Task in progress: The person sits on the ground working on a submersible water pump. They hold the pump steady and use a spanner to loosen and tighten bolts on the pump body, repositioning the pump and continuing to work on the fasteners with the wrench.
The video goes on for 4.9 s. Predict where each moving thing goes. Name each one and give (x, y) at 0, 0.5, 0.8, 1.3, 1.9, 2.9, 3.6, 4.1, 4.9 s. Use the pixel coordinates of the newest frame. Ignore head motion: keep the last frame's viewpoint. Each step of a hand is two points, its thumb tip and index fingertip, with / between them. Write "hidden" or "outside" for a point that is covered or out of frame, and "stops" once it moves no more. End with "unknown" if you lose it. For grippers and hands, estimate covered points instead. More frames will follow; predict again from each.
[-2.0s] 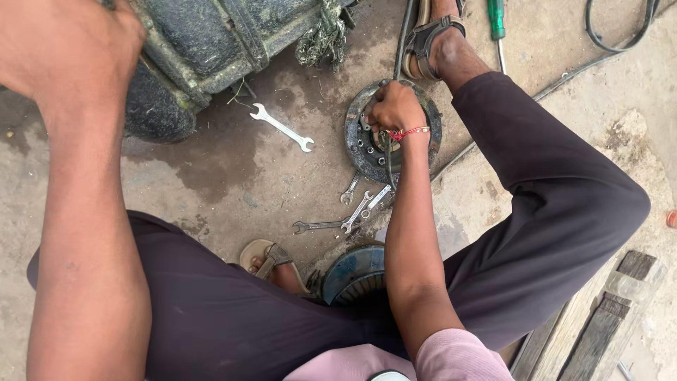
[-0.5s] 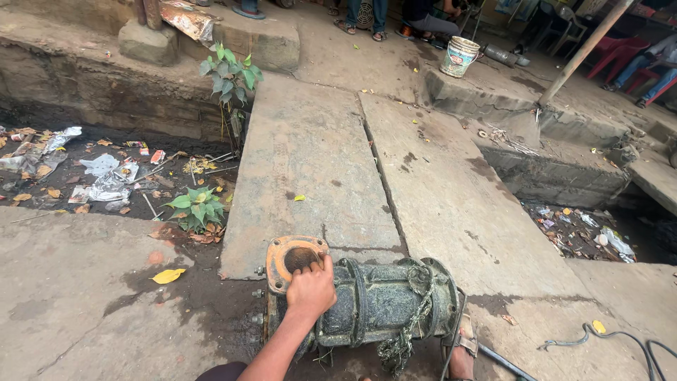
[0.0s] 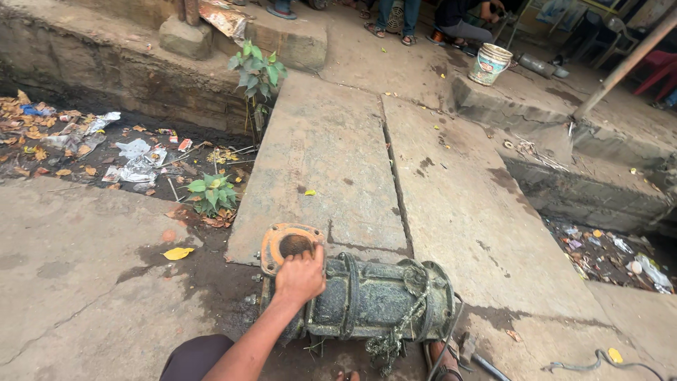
dark green submersible pump with orange flange: (354, 298) (354, 298) (334, 295) (331, 292) (325, 295) (323, 292) (324, 285) (325, 283) (328, 296)
large steel open-ended spanner: hidden outside (353, 335) (390, 337) (351, 268) (352, 262) (348, 273) (359, 240) (356, 274)
left hand: (317, 274)/(312, 246) (315, 299)/(306, 262) (313, 286)/(298, 245) (305, 226)/(286, 232) (294, 232)/(274, 235) (294, 230)/(274, 233) (293, 224)/(274, 227) (293, 225)/(274, 225) (296, 234)/(276, 235)
right hand: (407, 337)/(417, 331) outside (365, 331)/(351, 340) (388, 310)/(376, 311) (322, 238)/(322, 248) (322, 229)/(324, 239) (318, 244)/(319, 249) (330, 214)/(331, 226) (327, 249)/(328, 253)

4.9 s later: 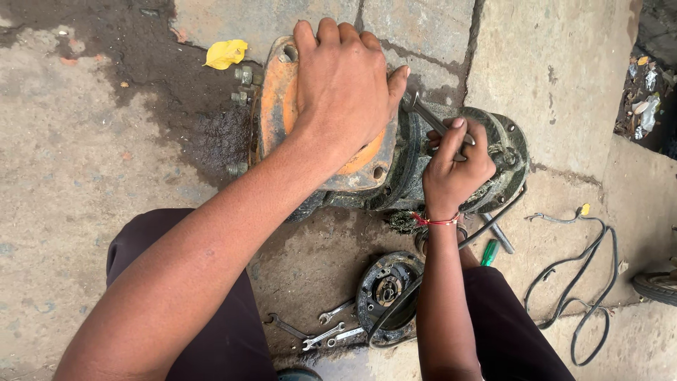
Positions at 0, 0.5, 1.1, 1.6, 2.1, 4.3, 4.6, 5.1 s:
dark green submersible pump with orange flange: (394, 153) (388, 140) (398, 141) (393, 153) (393, 134) (399, 152) (395, 159) (387, 163)
large steel open-ended spanner: (439, 124) (441, 77) (443, 43) (422, 123) (400, 47) (406, 61) (440, 109) (411, 143)
left hand: (402, 69)/(351, 53) (403, 65)/(351, 48) (406, 71)/(354, 59) (406, 72)/(354, 56) (405, 67)/(356, 55) (401, 85)/(353, 69) stops
right hand: (459, 117)/(450, 121) (452, 42)/(442, 66) (459, 15)/(448, 38) (439, 113)/(435, 119) (408, 5)/(408, 36) (406, 10)/(401, 38) (464, 91)/(448, 105) (421, 149)/(417, 148)

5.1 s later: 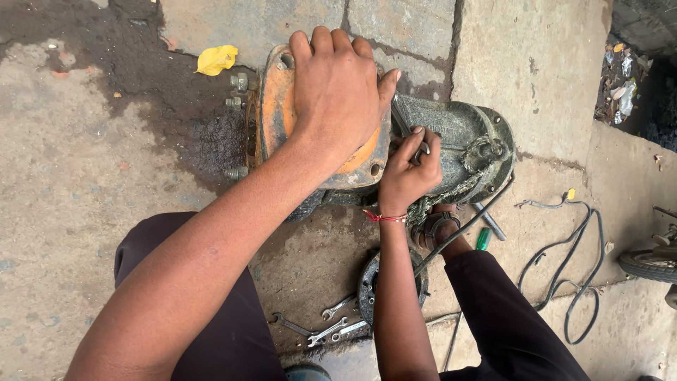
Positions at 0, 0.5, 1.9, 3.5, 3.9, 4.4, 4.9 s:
large steel open-ended spanner: (407, 127) (418, 73) (445, 43) (409, 41) (408, 122) (413, 82) (449, 48)
right hand: (417, 132)/(414, 131) (432, 42)/(431, 62) (468, 26)/(456, 48) (472, 19)/(456, 37) (425, 112)/(419, 125) (429, 43)/(427, 65) (469, 28)/(459, 54)

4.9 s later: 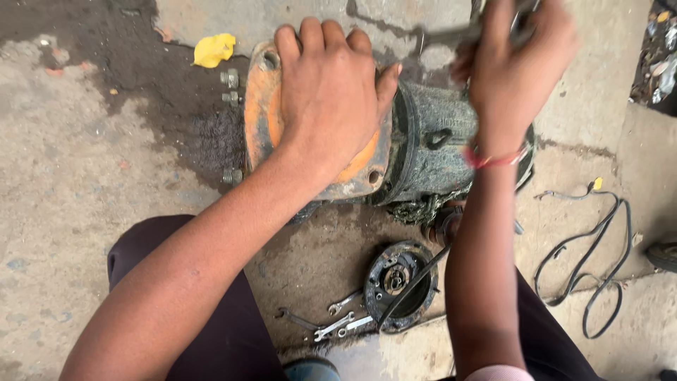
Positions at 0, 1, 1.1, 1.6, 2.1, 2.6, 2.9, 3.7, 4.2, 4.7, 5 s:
dark green submersible pump with orange flange: (391, 143) (393, 141) (394, 145) (389, 152) (390, 143) (389, 150) (389, 153) (390, 151) (395, 126) (387, 134) (389, 142)
large steel open-ended spanner: (471, 33) hidden hidden (424, 99) (403, 35) (433, 106) (428, 108) (435, 77) (379, 35) (429, 87) (436, 68)

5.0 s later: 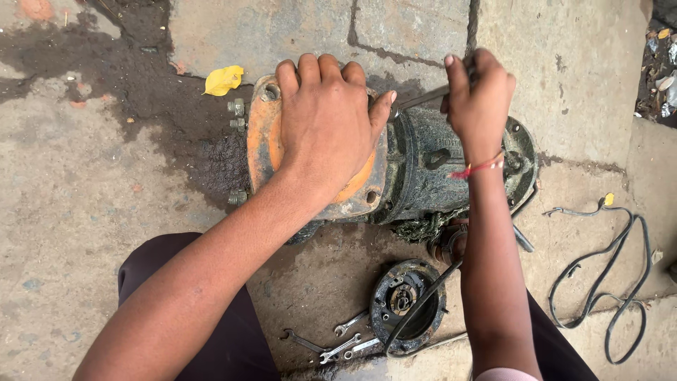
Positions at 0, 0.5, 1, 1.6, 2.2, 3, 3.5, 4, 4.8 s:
large steel open-ended spanner: (436, 93) (369, 47) (437, 116) (433, 90) (429, 110) (428, 82) (392, 71) (467, 169) (617, 365)
left hand: (390, 97)/(340, 85) (391, 93)/(343, 82) (388, 98)/(341, 86) (389, 95)/(343, 81) (390, 96)/(342, 83) (390, 97)/(343, 83) (389, 96)/(343, 86) (385, 102)/(340, 91) (384, 129)/(380, 112)
right hand: (447, 58)/(457, 79) (354, 9)/(371, 13) (459, 96)/(460, 114) (452, 52)/(454, 77) (446, 76)/(452, 99) (437, 44)/(445, 65) (376, 35)/(388, 49) unknown

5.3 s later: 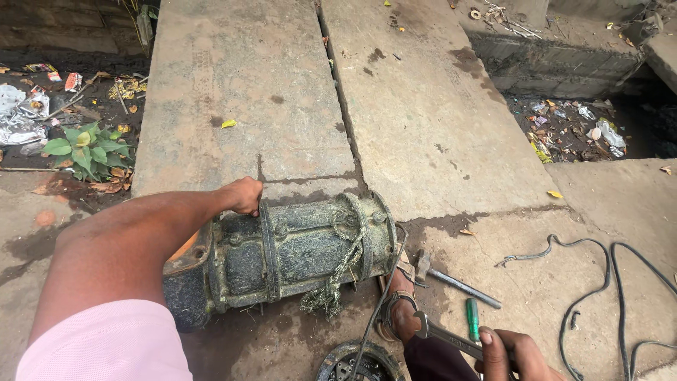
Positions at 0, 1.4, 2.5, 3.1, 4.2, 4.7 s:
dark green submersible pump with orange flange: (270, 254) (212, 246) (210, 228) (207, 238) stops
large steel open-ended spanner: (465, 345) (237, 195) (228, 147) (237, 213) (240, 205) (237, 213)
left hand: (257, 215)/(254, 207) (204, 188)/(177, 213) (199, 187)/(175, 207) stops
right hand: (490, 328)/(495, 335) (240, 179)/(246, 177) (234, 137)/(242, 137) (242, 206)/(249, 214) (245, 194)/(249, 202) (240, 206)/(246, 213)

